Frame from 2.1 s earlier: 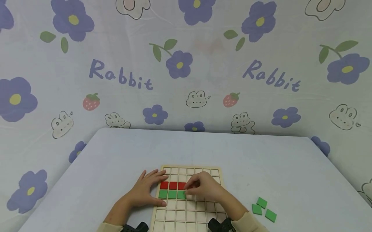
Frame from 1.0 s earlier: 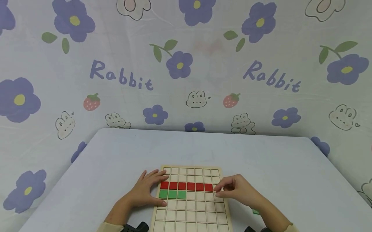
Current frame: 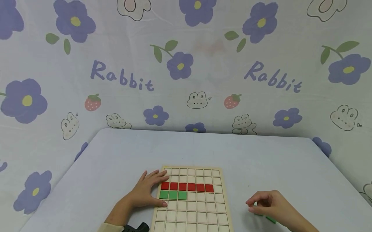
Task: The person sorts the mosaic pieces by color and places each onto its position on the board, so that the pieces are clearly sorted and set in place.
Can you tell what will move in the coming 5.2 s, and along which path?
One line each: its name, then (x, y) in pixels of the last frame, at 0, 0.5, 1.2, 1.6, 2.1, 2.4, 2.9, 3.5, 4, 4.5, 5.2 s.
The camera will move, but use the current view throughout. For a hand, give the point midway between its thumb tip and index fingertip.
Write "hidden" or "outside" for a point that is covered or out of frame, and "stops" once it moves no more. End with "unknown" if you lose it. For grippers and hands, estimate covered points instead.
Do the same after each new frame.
green square tile: (271, 219) (271, 219) (271, 219) (271, 217) (271, 218) (271, 218) (272, 218) (270, 218) (265, 216) (259, 214) (241, 207)
right hand: (245, 197) (258, 202) (266, 206) (266, 207) (266, 208) (266, 208) (266, 209) (265, 206) (260, 204) (255, 202) (238, 194)

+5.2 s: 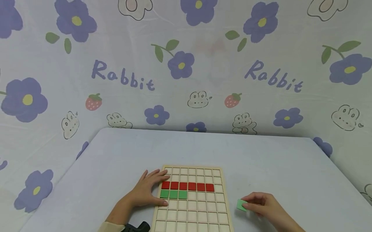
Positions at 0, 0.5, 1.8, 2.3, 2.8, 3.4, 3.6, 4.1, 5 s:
green square tile: (242, 206) (229, 201) (210, 193) (199, 189) (192, 187) (191, 190) (191, 192) (193, 194) (193, 195)
right hand: (239, 193) (228, 189) (211, 184) (201, 180) (194, 179) (193, 182) (193, 183) (194, 186) (195, 186)

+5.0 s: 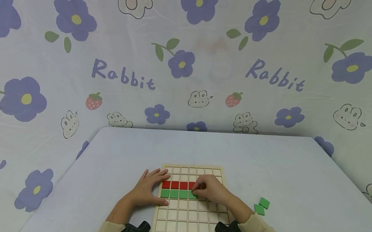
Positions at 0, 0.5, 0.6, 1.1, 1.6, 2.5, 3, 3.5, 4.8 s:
right hand: (195, 186) (198, 181) (198, 181) (209, 181) (216, 185) (235, 190) (242, 193) (248, 196) (257, 204)

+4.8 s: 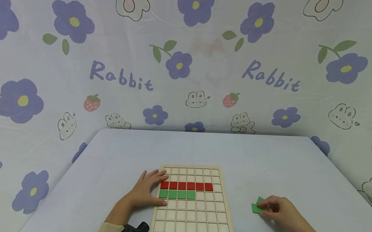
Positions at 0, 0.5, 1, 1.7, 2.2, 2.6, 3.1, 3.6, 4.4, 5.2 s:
green square tile: (256, 209) (255, 211) (255, 211) (254, 213) (251, 209) (245, 207) (238, 202) (230, 199) (219, 193) (205, 193)
right hand: (255, 201) (254, 203) (253, 204) (251, 206) (248, 202) (243, 200) (237, 195) (230, 192) (219, 187) (206, 187)

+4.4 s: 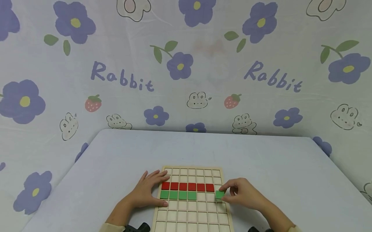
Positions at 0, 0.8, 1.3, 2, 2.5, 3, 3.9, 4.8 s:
green square tile: (220, 195) (206, 195) (202, 195) stops
right hand: (220, 189) (207, 189) (203, 188) (201, 189) (201, 190) (201, 190) (220, 183) (237, 185)

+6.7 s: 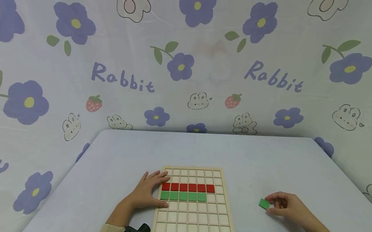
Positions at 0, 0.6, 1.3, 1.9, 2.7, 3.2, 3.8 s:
green square tile: (264, 204) (266, 205) (262, 200) (251, 195) (234, 190) (225, 190) (218, 192)
right hand: (261, 196) (262, 198) (258, 193) (248, 188) (232, 184) (224, 184) (218, 185)

